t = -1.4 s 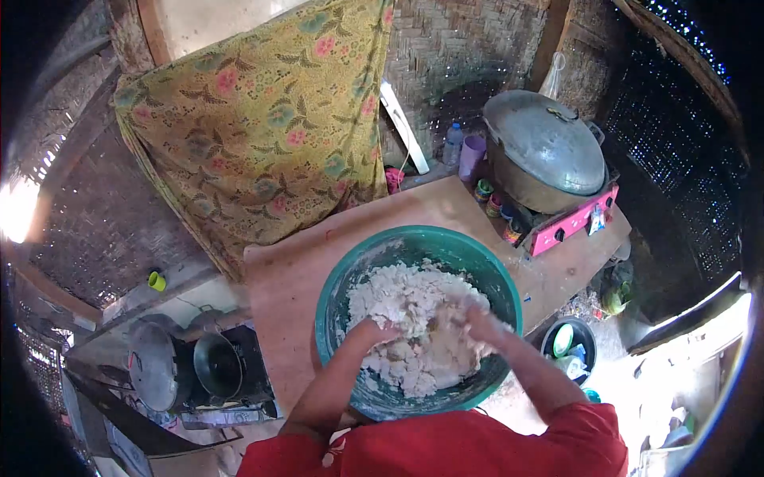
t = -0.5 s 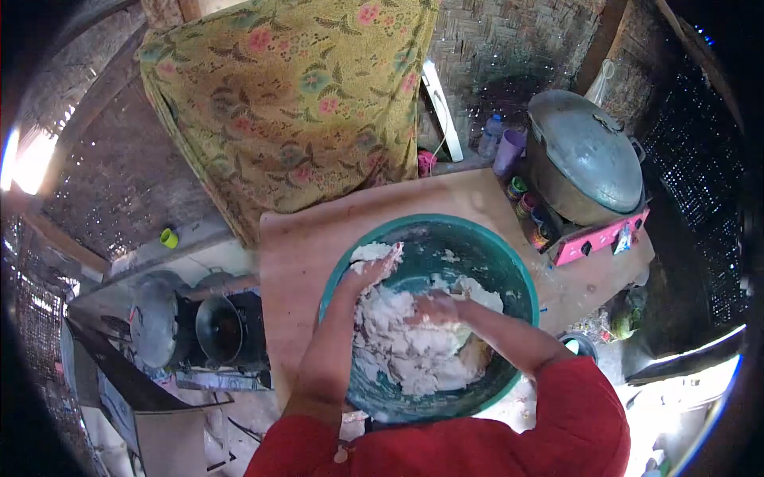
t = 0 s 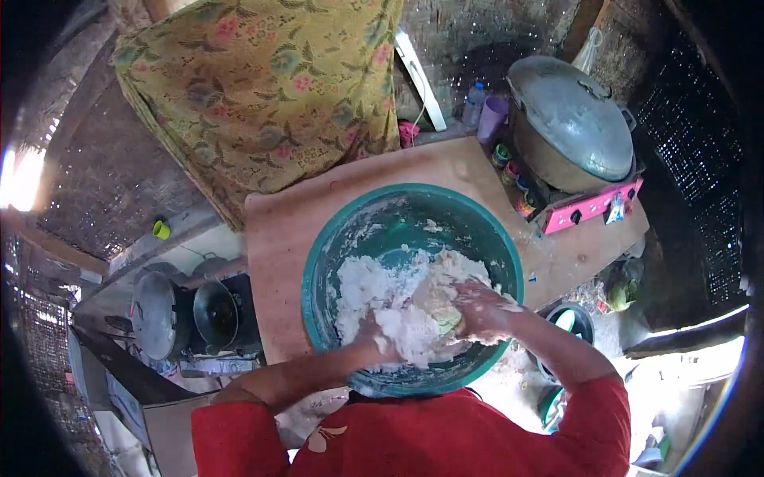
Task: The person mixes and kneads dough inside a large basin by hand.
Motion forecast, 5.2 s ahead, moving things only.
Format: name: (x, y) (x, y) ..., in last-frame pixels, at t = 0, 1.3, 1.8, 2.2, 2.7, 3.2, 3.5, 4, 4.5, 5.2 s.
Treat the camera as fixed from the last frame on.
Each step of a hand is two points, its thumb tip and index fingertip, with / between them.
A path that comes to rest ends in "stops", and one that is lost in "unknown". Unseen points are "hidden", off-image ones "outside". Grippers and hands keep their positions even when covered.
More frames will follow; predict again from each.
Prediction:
left hand: (405, 338)/(409, 319) (385, 346)/(392, 329) (384, 280)/(384, 278) (383, 298)/(379, 294) (363, 259)/(360, 252) (383, 251)/(375, 241) (381, 306)/(380, 298) (395, 302)/(390, 279) (371, 254)/(369, 241) (396, 246)/(402, 236)
right hand: (451, 331)/(446, 299) (403, 336)/(406, 314) (402, 276)/(402, 270) (423, 278)/(424, 271) (386, 231)/(379, 236) (367, 336)/(374, 316) (424, 368)/(421, 335) (400, 274)/(401, 261) (406, 252)/(409, 252) (363, 324)/(369, 312)

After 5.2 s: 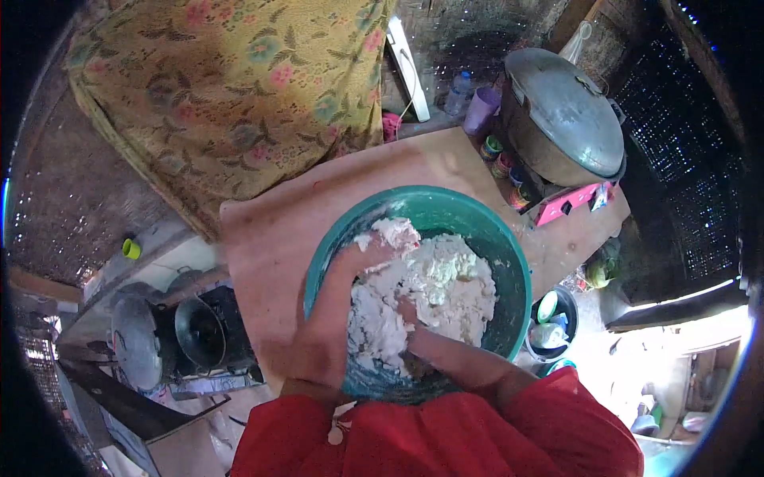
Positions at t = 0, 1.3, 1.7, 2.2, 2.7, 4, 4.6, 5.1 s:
white dough: (424, 298) (411, 306) (426, 319) (422, 303) (422, 310) (425, 316) (424, 300) (434, 314)
left hand: (409, 255)/(412, 241) (400, 238)/(403, 223) (407, 249)/(411, 232) (405, 257)/(400, 237) (402, 248)/(401, 227) (405, 255)/(406, 236) (398, 261)/(390, 235) (429, 268)/(418, 245)
right hand: (370, 333)/(373, 318) (366, 293)/(363, 285) (450, 388)/(450, 370) (400, 319)/(404, 293) (390, 296)/(387, 276) (423, 378)/(415, 367) (374, 319)/(371, 309) (441, 358)/(445, 325)

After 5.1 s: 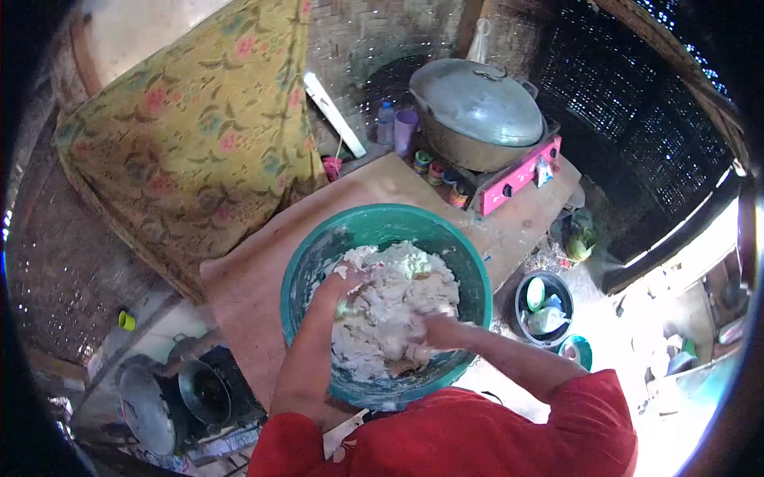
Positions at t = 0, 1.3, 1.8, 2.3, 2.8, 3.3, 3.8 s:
left hand: (376, 270)/(365, 256) (357, 315)/(358, 315) (371, 332)/(366, 307) (373, 285)/(368, 273) (366, 345)/(363, 337) (362, 309)/(362, 302) (365, 310)/(358, 307)
right hand: (405, 343)/(403, 314) (398, 346)/(399, 306) (427, 334)/(413, 296) (397, 270)/(395, 258) (399, 339)/(410, 325) (386, 316)/(390, 310) (391, 298)/(389, 291)

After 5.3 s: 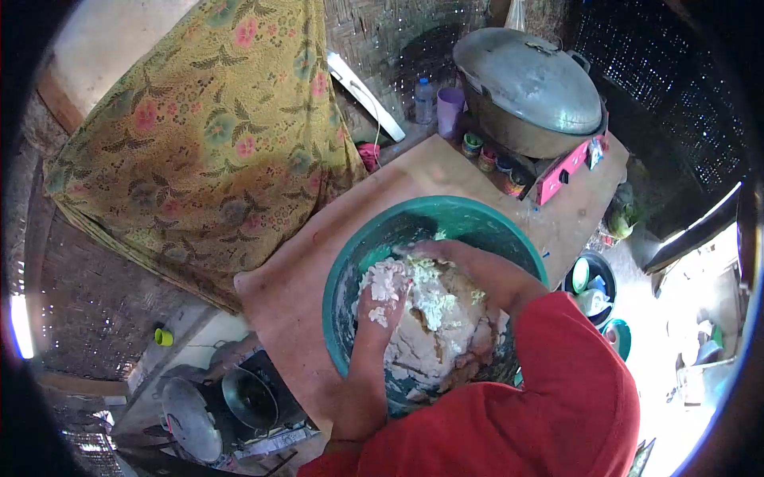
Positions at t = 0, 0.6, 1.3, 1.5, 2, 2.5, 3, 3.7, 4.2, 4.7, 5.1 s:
white dough: (432, 322) (450, 331) (436, 321) (431, 318) (436, 319) (432, 320) (444, 324) (428, 293) (444, 306) (425, 305) (427, 313)
left hand: (407, 286)/(399, 270) (424, 301)/(403, 298) (420, 314)/(408, 292) (411, 286)/(399, 268) (428, 356)/(432, 359) (410, 294)/(406, 287) (425, 314)/(419, 291) (412, 279)/(395, 261) (397, 284)/(419, 273) (420, 282)/(407, 257) (415, 298)/(407, 280)
right hand: (401, 248)/(404, 259) (447, 376)/(442, 341) (435, 291)/(432, 281) (428, 279)/(426, 261) (451, 367)/(442, 345) (420, 288)/(423, 281) (471, 315)/(469, 295) (431, 284)/(431, 267) (482, 344)/(488, 327) (439, 275)/(439, 268) (433, 292)/(433, 268)

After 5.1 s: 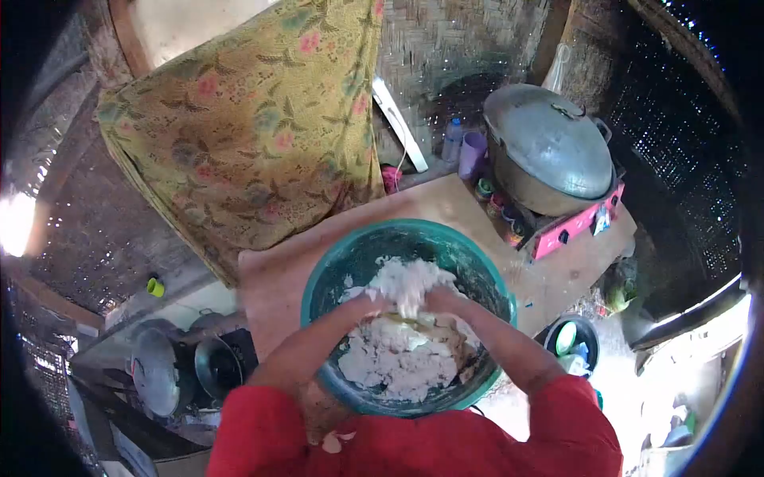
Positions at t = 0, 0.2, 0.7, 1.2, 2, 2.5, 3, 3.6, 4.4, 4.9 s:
white dough: (403, 327) (409, 324) (402, 327) (402, 334) (404, 341) (405, 345) (403, 338) (403, 338) (403, 332) (402, 349)
left hand: (397, 310)/(394, 294) (390, 372)/(391, 351) (383, 317)/(381, 314) (368, 329)/(368, 318) (384, 300)/(382, 287) (389, 372)/(391, 356) (394, 309)/(393, 297) (382, 375)/(392, 354) (393, 316)/(389, 313) (389, 304)/(377, 287)
right hand: (414, 308)/(419, 287) (413, 380)/(419, 351) (400, 313)/(400, 307) (426, 323)/(428, 295) (404, 291)/(400, 295) (434, 372)/(423, 337) (407, 305)/(403, 291) (412, 382)/(407, 347) (399, 317)/(402, 303) (453, 278)/(421, 285)

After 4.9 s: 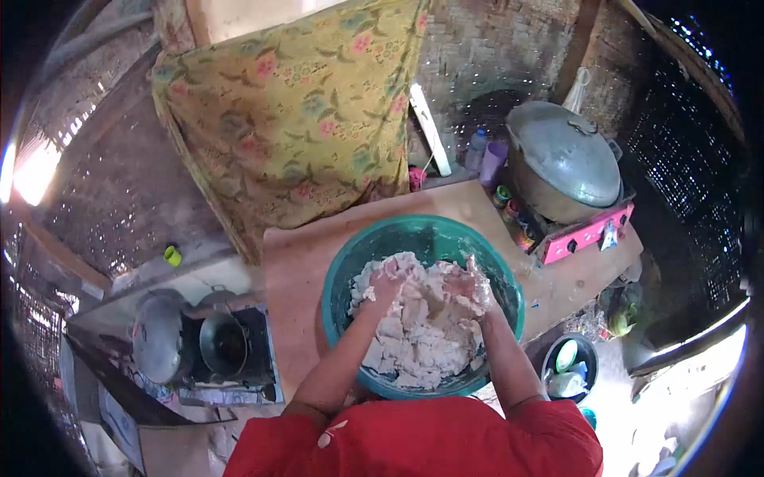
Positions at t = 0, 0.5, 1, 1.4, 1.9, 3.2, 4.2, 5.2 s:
left hand: (410, 281)/(400, 265) (420, 286)/(419, 273) (451, 310)/(457, 300) (422, 292)/(423, 277) (406, 283)/(402, 269) (416, 282)/(411, 272) (431, 300)/(433, 284) (434, 300)/(429, 283)
right hand: (471, 257)/(442, 263) (498, 250)/(456, 250) (482, 256)/(439, 260) (508, 251)/(470, 247) (481, 255)/(437, 263) (478, 262)/(440, 264) (502, 255)/(470, 238) (451, 276)/(449, 255)

